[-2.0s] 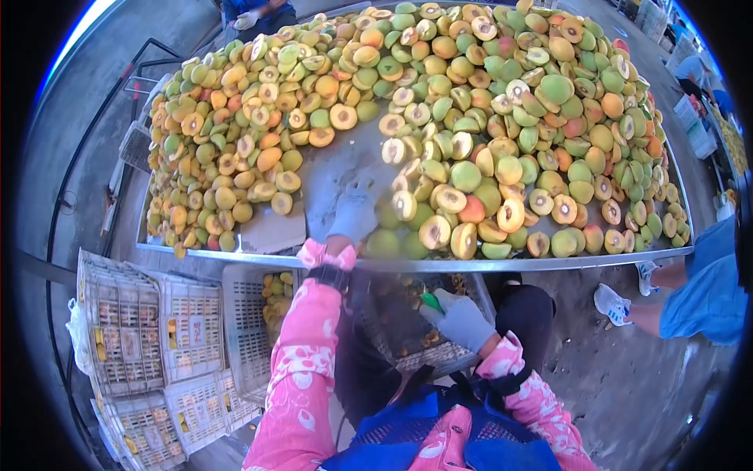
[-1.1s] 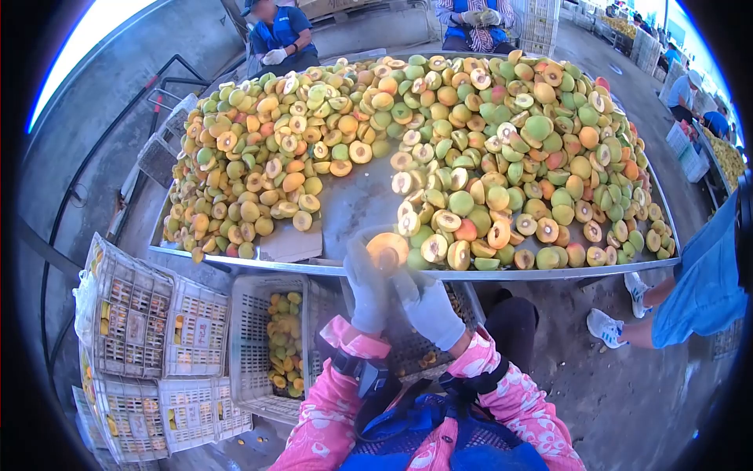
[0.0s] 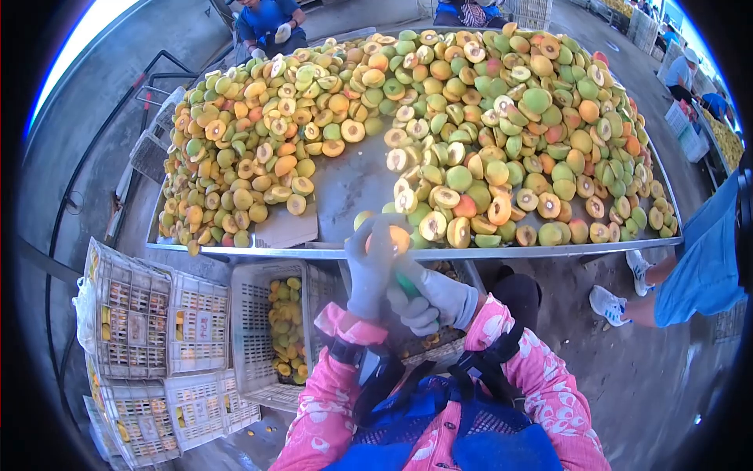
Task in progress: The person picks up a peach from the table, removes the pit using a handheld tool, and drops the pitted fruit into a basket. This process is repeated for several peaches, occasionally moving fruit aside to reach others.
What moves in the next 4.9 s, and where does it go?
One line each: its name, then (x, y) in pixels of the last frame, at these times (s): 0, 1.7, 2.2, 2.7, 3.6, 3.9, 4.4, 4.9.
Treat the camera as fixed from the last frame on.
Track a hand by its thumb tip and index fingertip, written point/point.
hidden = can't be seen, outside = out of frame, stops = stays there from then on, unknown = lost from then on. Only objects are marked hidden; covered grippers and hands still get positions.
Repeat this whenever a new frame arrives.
green-handled pitting tool: (406, 284) (413, 254) (412, 267) (409, 296) (422, 288) (435, 281) (415, 246) (411, 273)
yellow peach half: hidden (367, 198) (395, 237) (399, 245) (268, 289) hidden hidden hidden
yellow-green peach half: hidden hidden (409, 202) (409, 202) (409, 202) (409, 197) (406, 211) (395, 251)
left hand: (388, 231)/(396, 220) (374, 190)/(369, 179) (391, 229)/(391, 219) (385, 232)/(396, 226) (278, 275)/(267, 274) (405, 211)/(390, 191) (397, 210)/(399, 201) (400, 240)/(387, 230)
right hand: (403, 254)/(403, 301) (410, 253)/(408, 261) (403, 266)/(399, 267) (410, 261)/(404, 304) (417, 290)/(429, 290) (428, 283)/(436, 284) (411, 253)/(412, 250) (405, 274)/(402, 269)

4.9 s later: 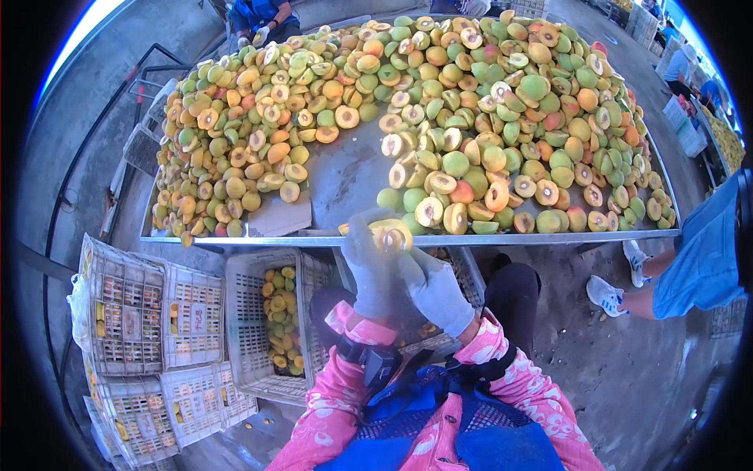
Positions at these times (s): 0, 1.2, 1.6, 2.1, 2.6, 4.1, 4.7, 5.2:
green-handled pitting tool: (407, 259) (416, 284) (416, 290) (432, 270) (419, 217) (440, 256) (399, 202) (396, 204)
yellow-green peach half: (391, 235) (412, 239) (336, 250) hidden hidden hidden hidden hidden
pale yellow peach half: (392, 145) (392, 145) (392, 145) (392, 145) (392, 145) (392, 142) (384, 175) (377, 177)
left hand: (396, 225)/(382, 215) (398, 221)/(413, 231) (324, 239)/(324, 235) (405, 174)/(391, 162) (400, 180)/(407, 174) (390, 148)/(383, 127) (388, 173)/(379, 158) (364, 155)/(373, 158)
right hand: (401, 260)/(397, 255) (412, 257)/(416, 299) (413, 270)/(417, 307) (428, 271)/(433, 270) (407, 216)/(405, 218) (436, 262)/(440, 256) (395, 204)/(397, 205) (384, 207)/(385, 218)

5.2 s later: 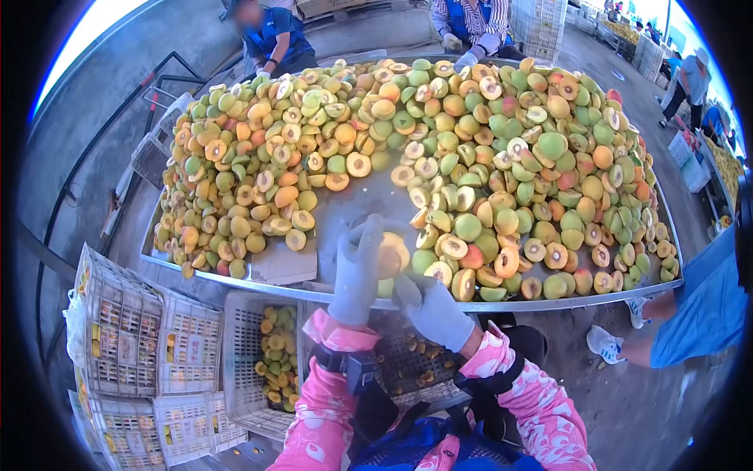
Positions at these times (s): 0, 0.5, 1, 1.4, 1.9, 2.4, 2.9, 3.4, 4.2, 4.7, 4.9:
green-handled pitting tool: (408, 280) (410, 277) (407, 283) (415, 305) (433, 359) (496, 268) (546, 256) (542, 253) (481, 257) (478, 269) (516, 265)
pale yellow peach half: (391, 254) (394, 248) (400, 249) (415, 265) (346, 307) hidden hidden hidden hidden hidden hidden
green-skinned peach half: (335, 164) (335, 164) (335, 164) (335, 164) (335, 164) (335, 164) (360, 177) (390, 193) (444, 244) (454, 269) (502, 273)
red-orange peach half: (337, 181) (337, 181) (337, 181) (337, 181) (337, 181) (337, 181) (362, 205) (393, 232) (400, 231) stops
left hand: (379, 230)/(387, 229) (405, 239)/(394, 224) (402, 229)/(411, 226) (407, 245)/(417, 250) (324, 292)/(334, 286) (358, 252)/(349, 233) (358, 169)/(341, 152) (395, 195)/(381, 183) (434, 233)/(444, 230) (452, 257)/(456, 245) (489, 258)/(499, 247)
right hand: (396, 284)/(396, 291) (397, 281)/(391, 278) (398, 298)/(397, 288) (417, 277)/(415, 322) (428, 345)/(431, 359) (492, 276)/(498, 267) (543, 259)/(547, 252) (540, 254)/(544, 248) (470, 269)/(473, 261) (462, 272)/(459, 266) (507, 271)/(502, 265)

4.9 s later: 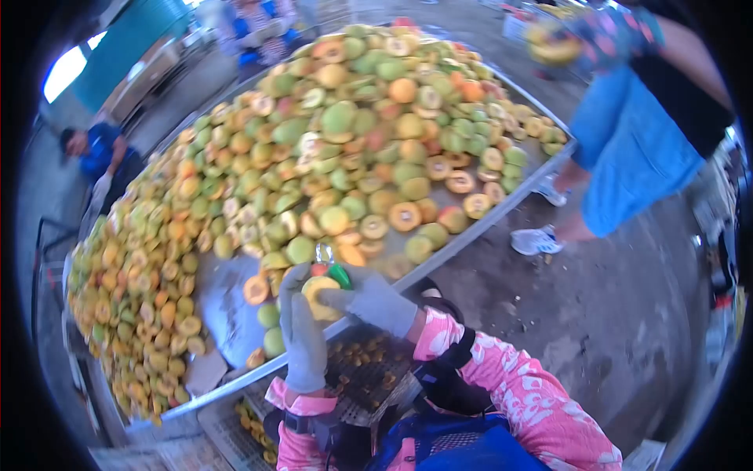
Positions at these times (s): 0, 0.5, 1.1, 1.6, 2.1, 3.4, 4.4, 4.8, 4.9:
green-handled pitting tool: (338, 274) (320, 296) (301, 318) (264, 342) (276, 365) (301, 314) (264, 348) (275, 368) (285, 382)
green-skinned peach half: (321, 296) (199, 404) hidden hidden hidden hidden hidden hidden hidden
red-orange peach half: (256, 290) (256, 290) (249, 295) (263, 313) (282, 307) (267, 454) stops
pale yellow peach half: hidden hidden (258, 269) (258, 269) (258, 269) (257, 272) (242, 329) (256, 337) (265, 352)
left hand: (294, 294)/(305, 273) (270, 314)/(280, 312) (244, 293)/(238, 285) (233, 328)/(229, 321) (231, 322)/(240, 312) (258, 270)/(248, 265) (232, 326)/(237, 312) (244, 329)/(257, 319) (249, 344)/(262, 333)
right hand: (326, 290)/(327, 281) (546, 153)/(552, 156) (303, 324)/(304, 317) (252, 347)/(263, 348) (260, 341)/(275, 372) (301, 323)/(303, 318) (252, 342)/(273, 364) (265, 347)/(288, 384) (269, 366)/(297, 395)

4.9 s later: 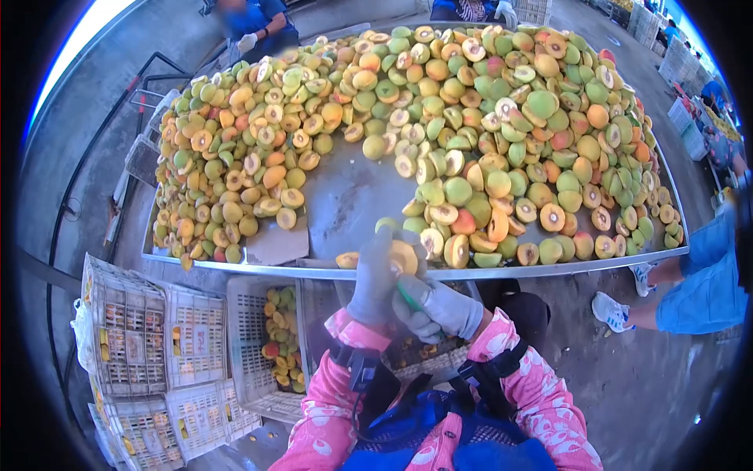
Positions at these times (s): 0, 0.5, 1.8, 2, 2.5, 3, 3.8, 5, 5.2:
green-handled pitting tool: (407, 296) (392, 283) (438, 370) (441, 371) (428, 366) (425, 355) (619, 318) (423, 281) (406, 263)
pale yellow peach half: (402, 258) (365, 276) hidden hidden hidden hidden hidden hidden hidden
bright yellow peach half: hidden hidden hidden hidden hidden hidden hidden (330, 163) (374, 212)
left hand: (398, 241)/(411, 240) (359, 274)/(359, 263) (440, 362)/(458, 339) (440, 361)/(456, 337) (433, 349)/(450, 328) (431, 336)/(443, 312) (367, 262)/(359, 241) (289, 149)/(327, 143) (353, 201)/(364, 181)
right hand: (404, 273)/(406, 314) (387, 292)/(386, 284) (421, 381)/(414, 353) (421, 380)/(410, 360) (415, 369)/(405, 348) (410, 345)/(399, 328) (608, 320)/(608, 300) (417, 294)/(417, 284) (401, 271)/(398, 267)

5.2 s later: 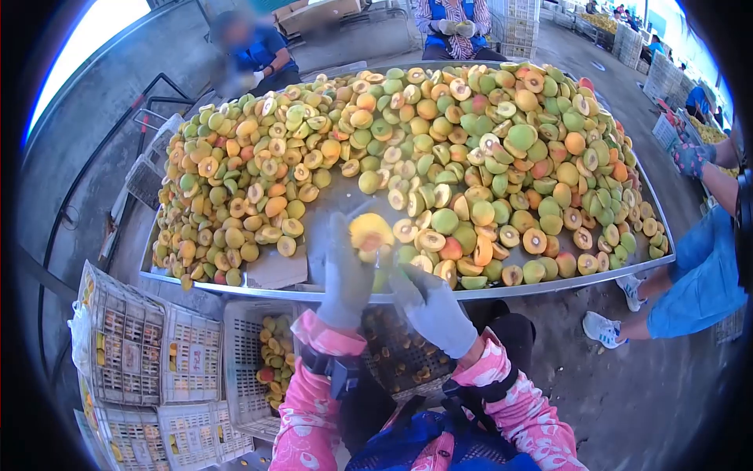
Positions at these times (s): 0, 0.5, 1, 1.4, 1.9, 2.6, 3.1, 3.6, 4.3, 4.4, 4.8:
green-handled pitting tool: (398, 278) (391, 272) (397, 283) (411, 305) (415, 313) (371, 324) (408, 322) (429, 302) (417, 301) (406, 292) (406, 296)
bright yellow peach half: (371, 235) (371, 244) (385, 252) (407, 264) (413, 275) (332, 320) (270, 336) hidden hidden hidden hidden
pale yellow peach half: (405, 231) (405, 231) (405, 231) (405, 231) (405, 231) (405, 231) (405, 231) (405, 231) (382, 248) (386, 257) (389, 275)
left hand: (353, 224)/(362, 210) (342, 228)/(373, 228) (384, 236)/(389, 237) (409, 251)/(414, 246) (403, 253)/(416, 262) (316, 306)/(329, 303) (314, 293)/(306, 283) (382, 247)/(375, 233) (387, 258)/(376, 237) (390, 263)/(378, 242) (391, 267)/(387, 259)
right hand: (394, 284)/(391, 282) (379, 277)/(380, 272) (392, 283)/(385, 281) (413, 281)/(401, 320) (412, 293)/(411, 331) (364, 333)/(367, 319) (398, 331)/(403, 316) (420, 310)/(427, 296) (410, 304)/(414, 300) (404, 297)/(406, 299) (397, 296)/(394, 296)

